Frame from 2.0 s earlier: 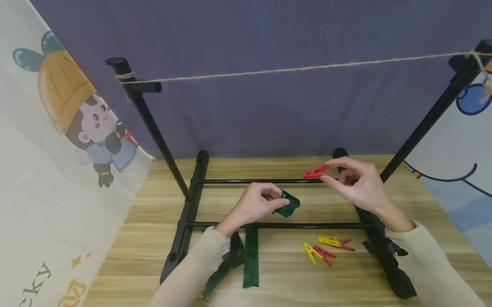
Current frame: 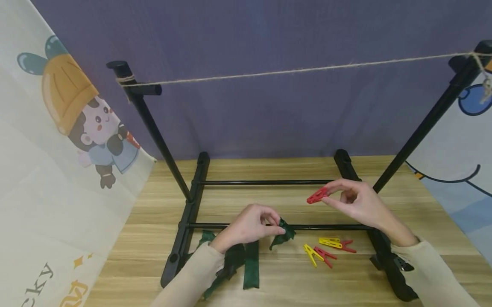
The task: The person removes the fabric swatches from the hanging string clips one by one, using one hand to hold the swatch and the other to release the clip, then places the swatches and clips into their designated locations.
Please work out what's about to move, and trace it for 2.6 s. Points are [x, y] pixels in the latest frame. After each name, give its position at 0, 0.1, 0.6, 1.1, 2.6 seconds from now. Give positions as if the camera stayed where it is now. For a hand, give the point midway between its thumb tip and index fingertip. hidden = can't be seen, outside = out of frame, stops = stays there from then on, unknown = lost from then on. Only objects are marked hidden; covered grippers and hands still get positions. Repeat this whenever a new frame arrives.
dark green fabric swatch: [283, 234] [284, 234] [283, 239] [277, 246] [270, 252]
red clothespin: [317, 196] [317, 197] [316, 202] [317, 203] [321, 223]
left hand: [285, 231] [284, 232] [281, 238] [278, 242] [266, 240]
right hand: [328, 197] [327, 198] [326, 203] [326, 205] [328, 227]

